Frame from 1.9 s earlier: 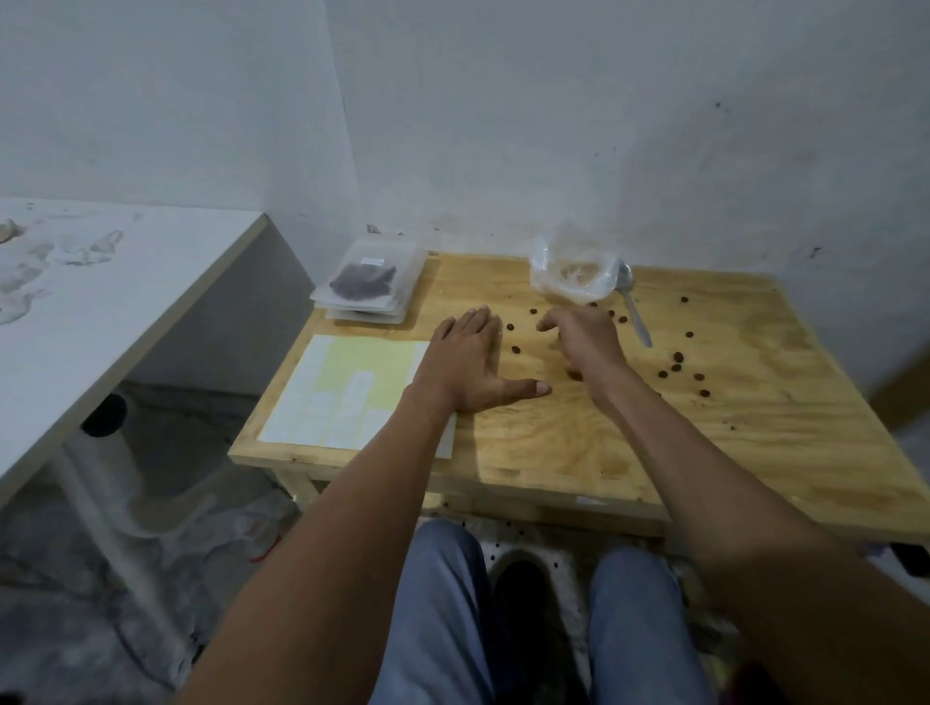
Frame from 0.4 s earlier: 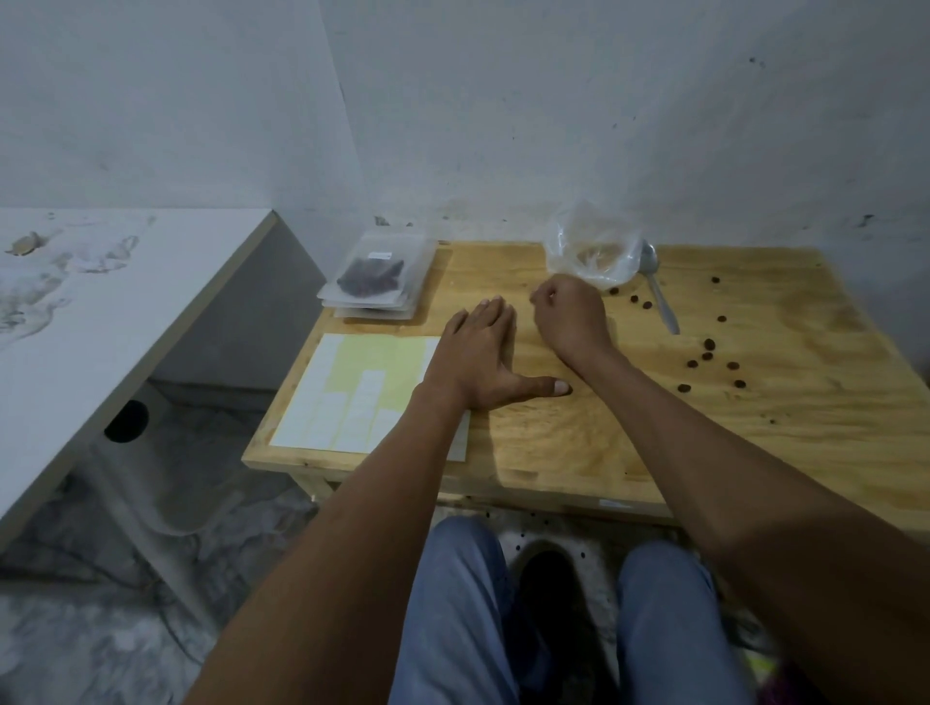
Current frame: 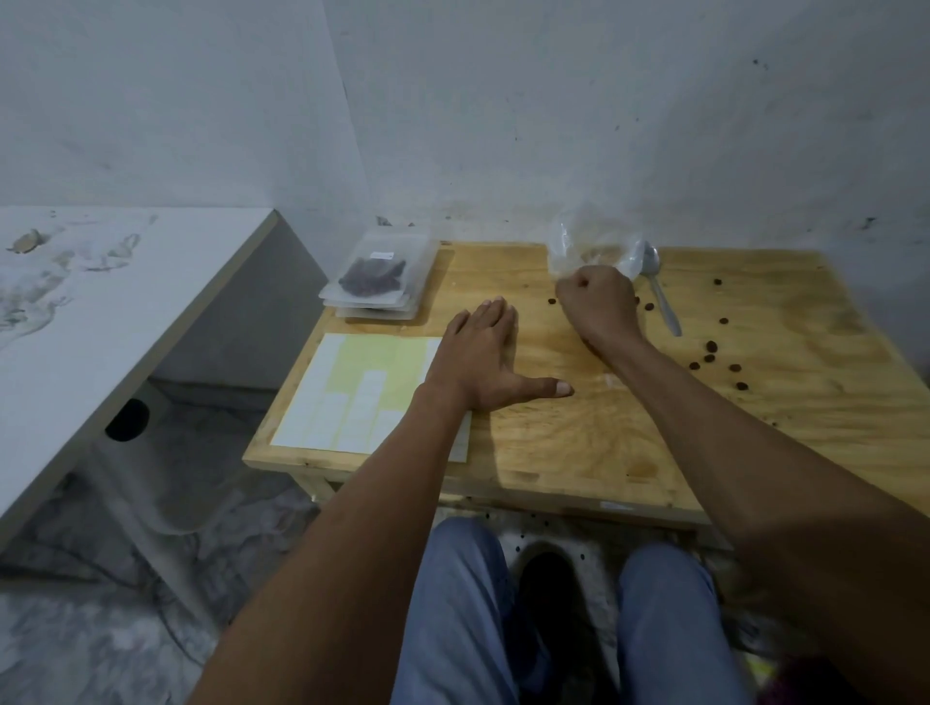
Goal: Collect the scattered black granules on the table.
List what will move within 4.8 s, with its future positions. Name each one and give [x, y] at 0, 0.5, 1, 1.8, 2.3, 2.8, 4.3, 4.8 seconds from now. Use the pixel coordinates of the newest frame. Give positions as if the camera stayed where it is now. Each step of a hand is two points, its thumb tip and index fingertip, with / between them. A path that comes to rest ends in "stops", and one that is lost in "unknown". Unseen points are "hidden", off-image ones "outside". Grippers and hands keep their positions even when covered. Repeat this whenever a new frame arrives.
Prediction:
left hand: [565, 383]/[505, 301] [565, 383]/[507, 302] [565, 384]/[508, 304] [566, 385]/[508, 303] [565, 385]/[509, 305] [644, 373]/[578, 288] stops
right hand: [564, 286]/[561, 301] [558, 286]/[562, 302] [652, 263]/[645, 268] [626, 289]/[629, 303] [686, 276]/[680, 272] [640, 294]/[648, 297] [668, 288]/[666, 313] [716, 315]/[713, 333]

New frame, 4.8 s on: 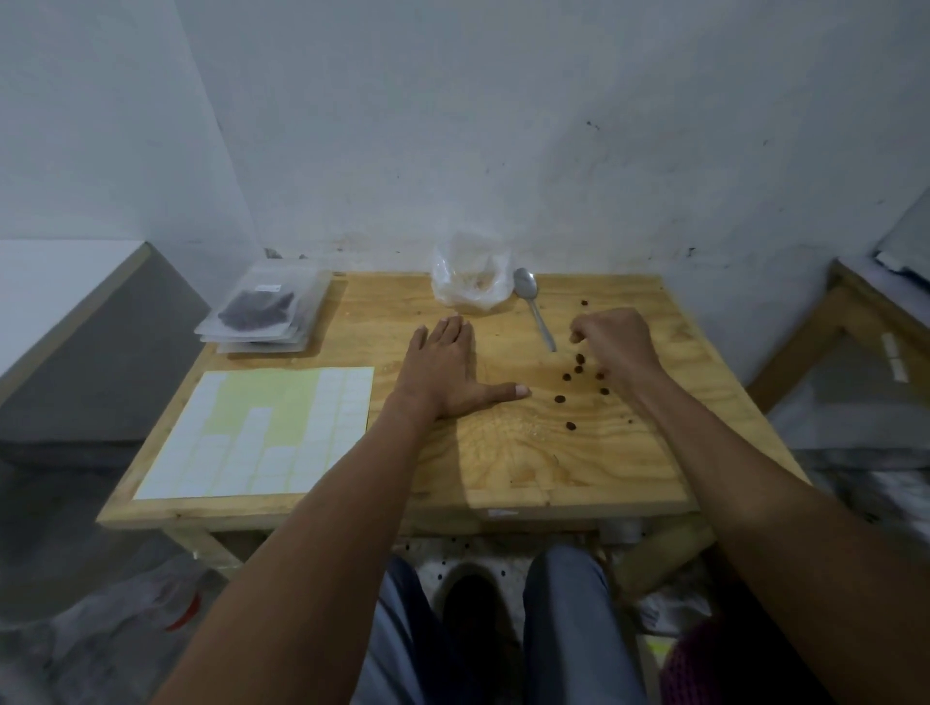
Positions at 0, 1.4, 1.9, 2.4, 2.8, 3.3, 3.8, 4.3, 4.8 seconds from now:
left hand: [524, 388]/[465, 319] [519, 390]/[462, 331] stops
right hand: [579, 331]/[578, 347] [588, 350]/[580, 363] [570, 383]/[578, 407] [594, 392]/[602, 406] [564, 412]/[573, 421] [651, 361]/[645, 367] [604, 382]/[622, 393] [623, 352]/[627, 371] [646, 350]/[638, 348]

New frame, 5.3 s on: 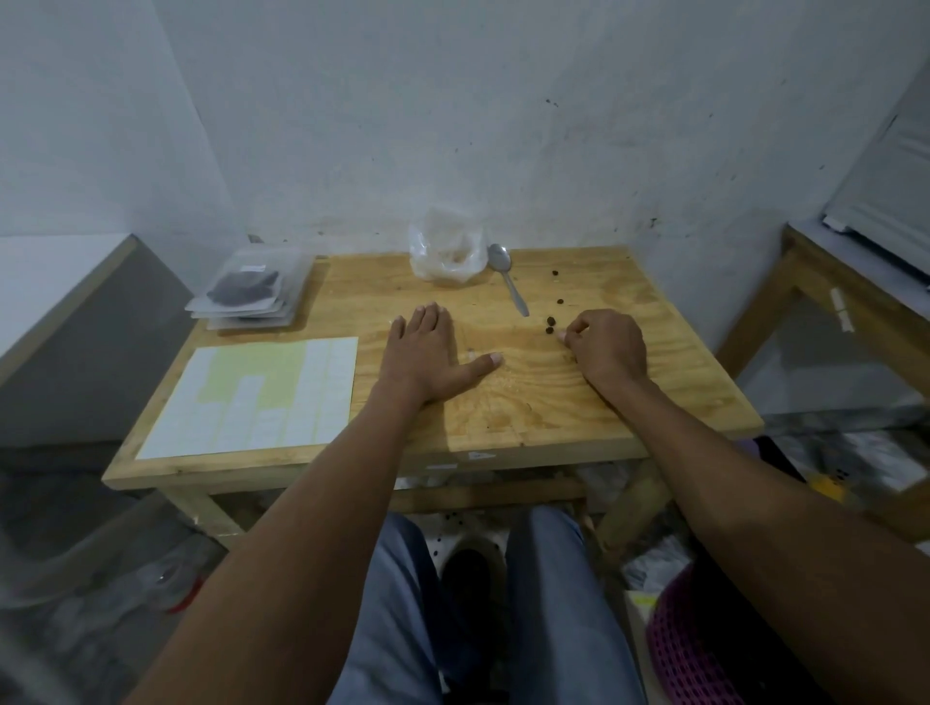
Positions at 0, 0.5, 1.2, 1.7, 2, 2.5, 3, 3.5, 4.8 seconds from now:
right hand: [562, 329]/[571, 335] [594, 316]/[588, 313] [584, 282]/[581, 309] [539, 313]/[569, 333] [548, 317]/[562, 338] [589, 293]/[591, 309] [540, 305]/[569, 325] [532, 302]/[558, 331] [541, 331]/[555, 334]

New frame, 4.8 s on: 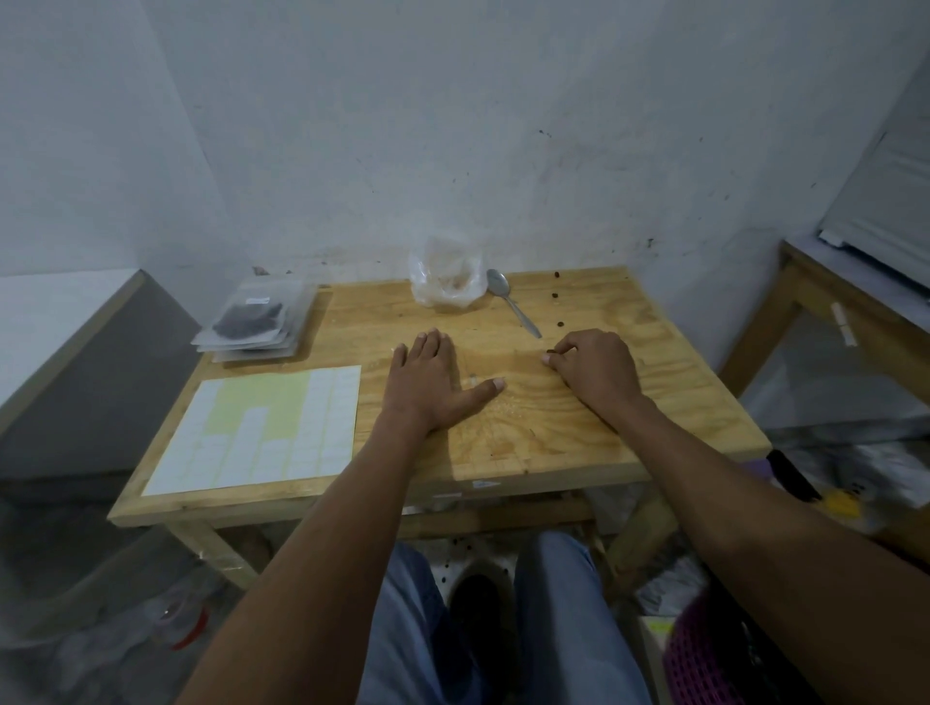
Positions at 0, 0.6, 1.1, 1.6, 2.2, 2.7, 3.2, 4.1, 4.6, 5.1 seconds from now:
handful of black granules: hidden hidden hidden hidden hidden hidden hidden hidden [579, 272] [565, 305]
left hand: [501, 381]/[442, 334] [499, 380]/[442, 332] [504, 379]/[450, 335] [542, 354]/[494, 301] [541, 355]/[495, 304] [542, 353]/[495, 305] [540, 352]/[494, 305] [541, 351]/[495, 304] [540, 350]/[496, 307] [435, 265]/[413, 255]
right hand: [542, 354]/[556, 357] [537, 346]/[546, 350] [590, 324]/[578, 319] [552, 314]/[564, 315] [588, 300]/[582, 295] [553, 281]/[560, 289] [576, 270]/[568, 283] [552, 268]/[561, 277] [582, 274]/[568, 264] [561, 287]/[557, 290]

